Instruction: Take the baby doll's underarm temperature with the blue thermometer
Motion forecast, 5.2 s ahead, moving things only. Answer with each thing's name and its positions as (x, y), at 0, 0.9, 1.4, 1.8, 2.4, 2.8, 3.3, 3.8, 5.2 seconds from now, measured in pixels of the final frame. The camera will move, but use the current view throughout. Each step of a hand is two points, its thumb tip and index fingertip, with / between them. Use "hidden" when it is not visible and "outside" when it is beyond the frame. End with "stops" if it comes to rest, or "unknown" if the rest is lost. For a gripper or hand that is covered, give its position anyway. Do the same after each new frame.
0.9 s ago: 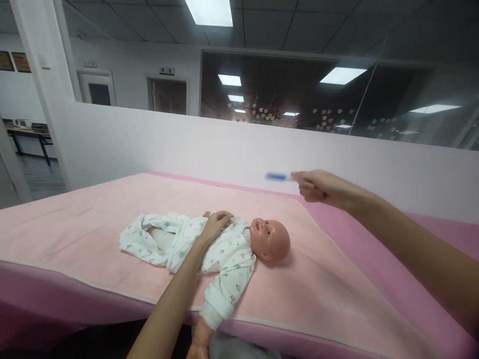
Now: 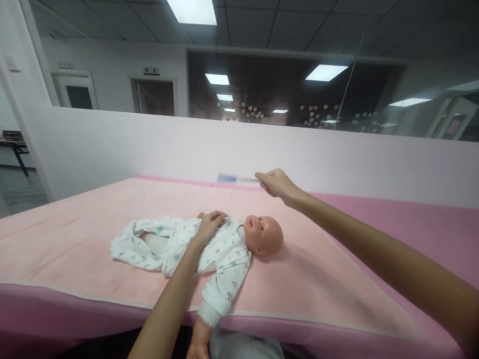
blue thermometer: (237, 179) (264, 269) (257, 266) stops
left hand: (227, 215)/(228, 217) (233, 237)/(234, 235) (232, 233)/(232, 232) (229, 230)/(231, 231) (231, 226)/(233, 231) (226, 230)/(232, 230) (226, 230)/(229, 230) (214, 221)/(218, 220) (213, 237)/(215, 236)
right hand: (255, 175)/(269, 186) (263, 281)/(267, 294) (267, 275)/(271, 287) (228, 234)/(225, 231) (229, 235)/(223, 222) (231, 235)/(222, 222) (231, 236)/(221, 222) (232, 233)/(222, 222) (218, 233)/(215, 235)

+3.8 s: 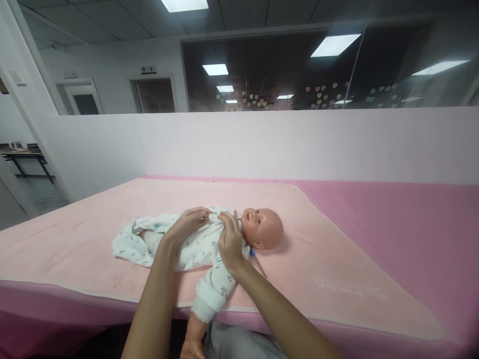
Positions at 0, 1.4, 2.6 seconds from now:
left hand: (209, 216)/(214, 215) (208, 231)/(210, 231) (207, 229)/(207, 231)
right hand: (228, 227)/(216, 216) (214, 228)/(211, 230) (207, 230)/(210, 233)

